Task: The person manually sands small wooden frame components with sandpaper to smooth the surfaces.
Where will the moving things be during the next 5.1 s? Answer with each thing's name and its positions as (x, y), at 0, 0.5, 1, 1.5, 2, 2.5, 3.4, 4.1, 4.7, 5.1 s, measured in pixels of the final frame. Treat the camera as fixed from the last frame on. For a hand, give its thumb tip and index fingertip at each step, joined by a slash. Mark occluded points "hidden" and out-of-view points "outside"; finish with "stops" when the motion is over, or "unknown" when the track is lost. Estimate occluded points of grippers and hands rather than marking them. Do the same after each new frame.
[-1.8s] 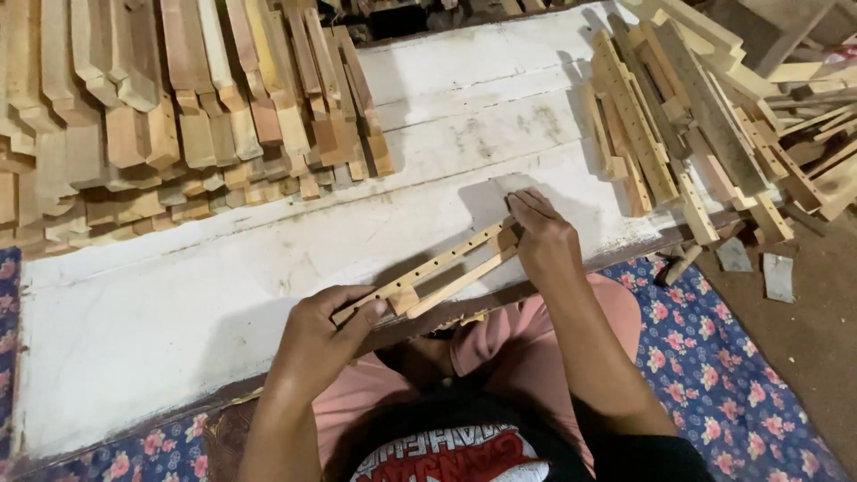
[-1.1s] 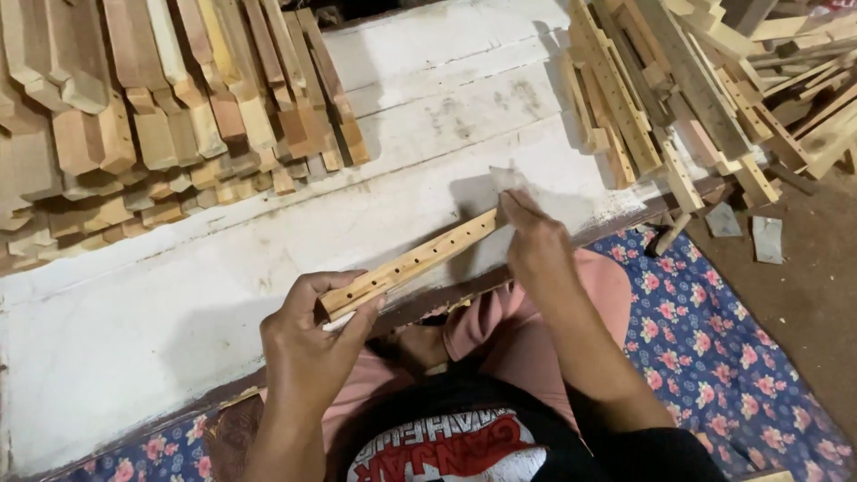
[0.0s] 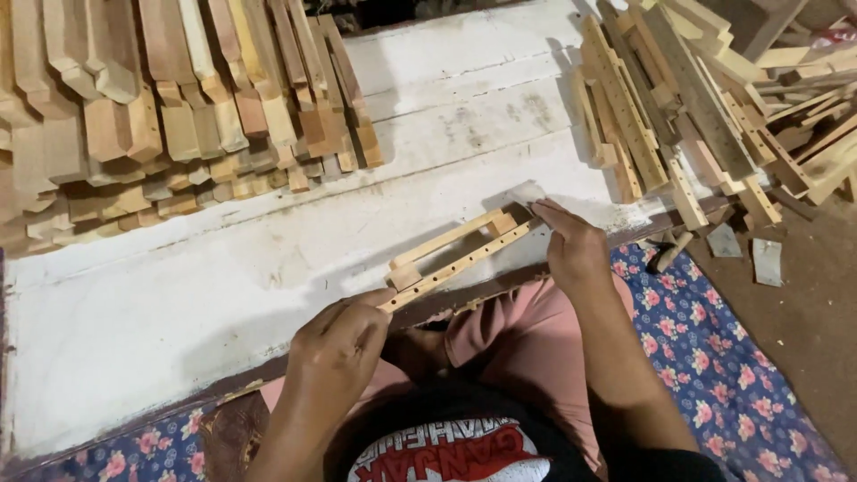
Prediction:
wooden frame piece with drilled holes: (453, 260) (451, 266) (449, 272) (449, 308) (214, 131) (105, 17) (132, 36) stops
wooden frame piece with drilled holes: (694, 94) (694, 94) (694, 94) (694, 94) (694, 94) (694, 94) (694, 94) (627, 156) (457, 183) (448, 236)
gray sandpaper sheet: (530, 199) (437, 219) (470, 206) (512, 252) (328, 100) hidden hidden (619, 257) (559, 267) (561, 229)
left hand: (376, 318)/(372, 337) (388, 329)/(383, 332) (386, 328)/(380, 339) (366, 313)/(353, 336) (99, 186)/outside (214, 161)/(112, 129) (327, 183)/(273, 106) (513, 258)/(506, 217) (427, 271)/(431, 240) (426, 312)/(426, 286)
right hand: (563, 239)/(536, 208) (450, 259)/(441, 244) (505, 240)/(479, 222) (484, 273)/(471, 230) (307, 79)/(321, 88) outside (622, 105)/(639, 110) (630, 216)/(632, 212) (595, 240)/(576, 220) (568, 238)/(577, 229)

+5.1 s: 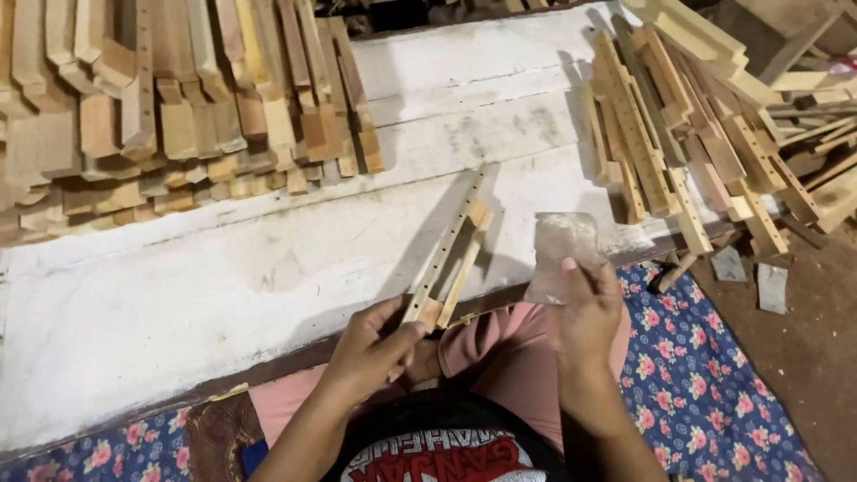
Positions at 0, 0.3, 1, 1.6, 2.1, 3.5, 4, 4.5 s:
wooden frame piece with drilled holes: (447, 254) (457, 237) (433, 263) (438, 254) (440, 250) (436, 239) (434, 238) (414, 248)
gray sandpaper sheet: (562, 254) (404, 300) (427, 214) (470, 173) (468, 169) (391, 268) (383, 257) (434, 234)
left hand: (421, 331)/(424, 302) (425, 349)/(415, 310) (395, 339)/(393, 302) (391, 336)/(384, 312) (393, 333)/(383, 309) (392, 336)/(381, 316) (382, 331)/(382, 298) (378, 309)/(383, 324)
right hand: (569, 264)/(578, 256) (419, 330)/(409, 312) (455, 236)/(424, 220) (500, 197)/(471, 177) (482, 200)/(464, 178) (412, 318)/(396, 280) (402, 281)/(387, 266) (447, 255)/(429, 241)

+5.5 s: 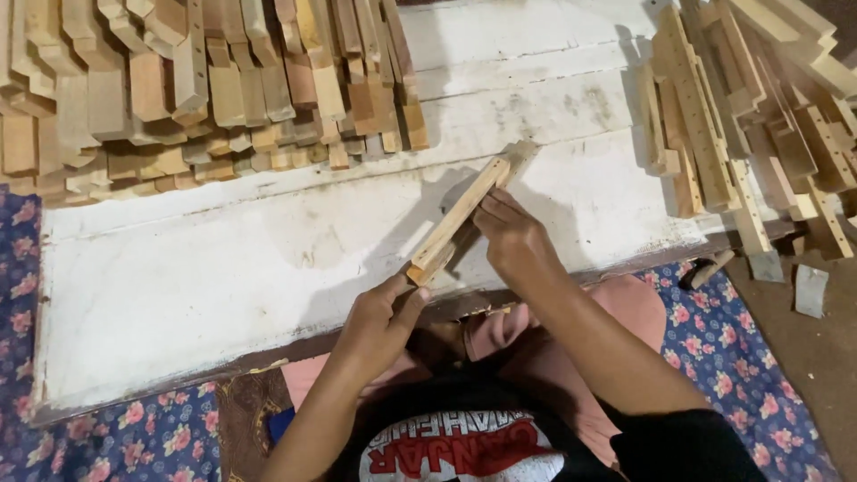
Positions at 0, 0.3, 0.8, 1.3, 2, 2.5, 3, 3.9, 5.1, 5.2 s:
wooden frame piece with drilled holes: (459, 222) (462, 225) (455, 236) (457, 236) (452, 241) (461, 234) (460, 239) (468, 250) (462, 246) (460, 250)
gray sandpaper sheet: (474, 204) (450, 220) (468, 210) (485, 199) (496, 169) (517, 150) (514, 160) (507, 174) (495, 180) (468, 199)
left hand: (422, 289)/(422, 299) (425, 292)/(434, 307) (422, 298)/(424, 308) (422, 299)/(422, 311) (419, 303)/(428, 311) (424, 308)/(416, 292) (416, 310)/(413, 309) (421, 319)/(412, 289) (421, 311)/(417, 306) (421, 309)/(415, 310)
right hand: (489, 215)/(476, 216) (476, 261)/(454, 249) (511, 219)/(480, 205) (534, 216)/(498, 197) (515, 221)/(486, 187) (531, 188)/(505, 167) (540, 193)/(510, 169) (543, 211)/(519, 178) (518, 225)/(503, 196) (487, 236)/(472, 222)

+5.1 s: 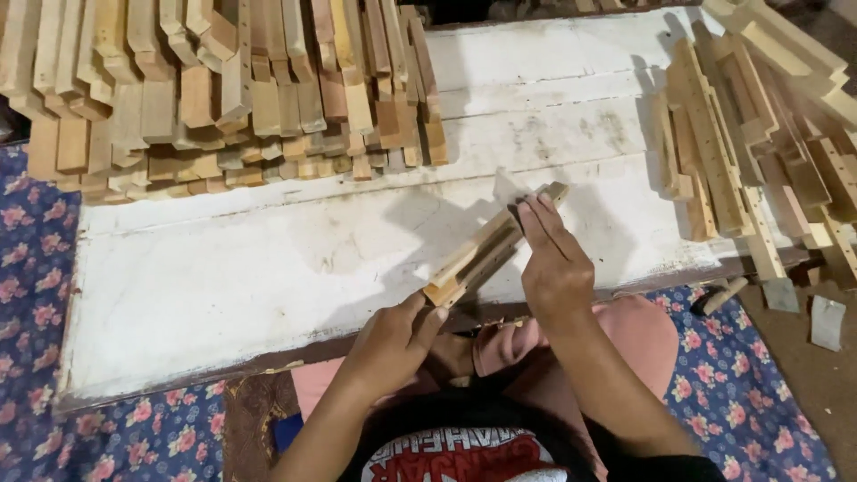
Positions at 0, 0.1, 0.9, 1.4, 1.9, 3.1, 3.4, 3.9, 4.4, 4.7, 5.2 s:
wooden frame piece with drilled holes: (478, 254) (476, 258) (481, 248) (494, 253) (355, 207) (457, 289) (453, 283) (458, 279) (435, 253) stops
gray sandpaper sheet: (514, 191) (486, 209) (523, 174) (542, 186) (536, 257) (473, 255) (491, 191) (489, 188) (497, 184) (499, 182) (492, 176)
left hand: (436, 316)/(430, 311) (436, 314)/(428, 315) (440, 312)/(433, 325) (473, 351)/(461, 247) (456, 260)/(451, 236) (443, 299)/(443, 282) (440, 283)/(450, 281) (463, 327)/(441, 289) (409, 296)/(394, 285) stops
right hand: (535, 235)/(522, 206) (503, 245)/(489, 231) (531, 211)/(519, 188) (557, 223)/(548, 197) (510, 268)/(520, 261) (464, 301)/(453, 274) (499, 219)/(480, 200) (510, 209)/(487, 191) (507, 203)/(487, 202) (506, 203)/(486, 201) (510, 193)/(487, 186)

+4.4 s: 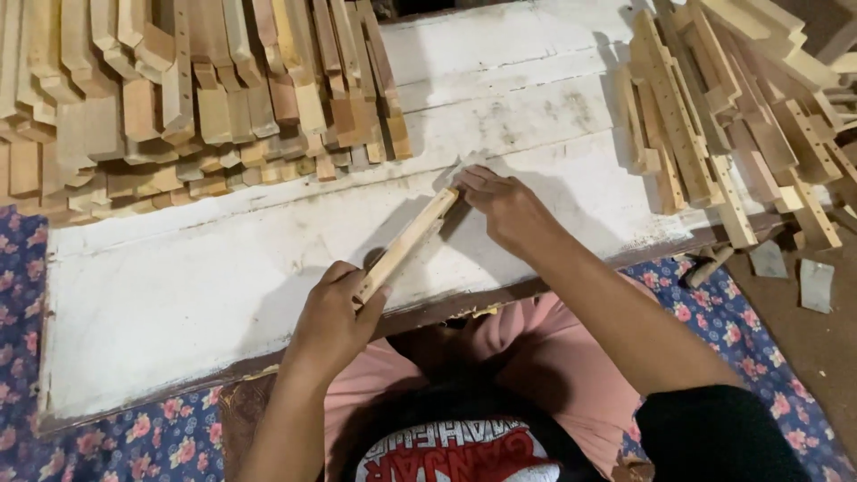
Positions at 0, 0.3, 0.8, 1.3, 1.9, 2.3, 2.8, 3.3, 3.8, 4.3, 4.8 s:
wooden frame piece with drilled holes: (408, 248) (408, 247) (406, 246) (408, 247) (408, 246) (445, 238) (447, 258) (448, 261) (447, 269) (445, 267) (385, 228)
gray sandpaper sheet: (466, 173) (468, 170) (462, 165) (451, 179) (462, 183) (438, 248) (492, 171) (513, 140) (517, 137) (522, 123) (531, 278)
left hand: (383, 293)/(370, 283) (381, 296)/(367, 284) (381, 293)/(367, 283) (385, 293)/(368, 279) (382, 288)/(370, 281) (399, 272)/(413, 275) (409, 280)/(432, 311) (418, 294)/(432, 289) (415, 310)/(433, 329) (402, 309)/(423, 346) (285, 285)/(376, 248)
right hand: (478, 190)/(458, 192) (477, 191)/(458, 191) (481, 180)/(458, 175) (474, 192)/(444, 182) (484, 211)/(460, 200) (449, 280)/(430, 265) (501, 207)/(479, 186) (518, 182)/(495, 158) (504, 184)/(494, 160) (522, 167)/(502, 143) (549, 219)/(549, 235)

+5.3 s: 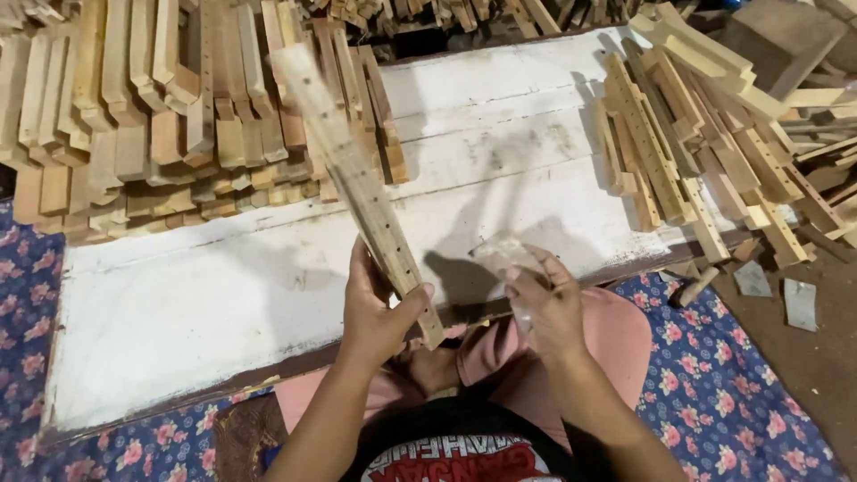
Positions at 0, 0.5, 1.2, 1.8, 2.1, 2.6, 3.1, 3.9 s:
wooden frame piece with drilled holes: (359, 194) (458, 284) (436, 256) (431, 279) (427, 292) (410, 215) (321, 47) (264, 62)
gray sandpaper sheet: (506, 261) (526, 172) (431, 292) (482, 196) (447, 269) (439, 255) (387, 59) hidden
left hand: (432, 293)/(366, 233) (435, 351)/(440, 278) (406, 338)/(395, 265) (430, 347)/(400, 272) (422, 356)/(399, 286) (403, 295)/(375, 239) (310, 177)/(179, 131) (330, 169)/(249, 129)
right hand: (510, 271)/(519, 249) (526, 210)/(507, 179) (424, 331)/(413, 317) (486, 229)/(467, 218) (439, 310)/(425, 290) (420, 236)/(435, 233) outside/(351, 37) (241, 29)/(268, 31)

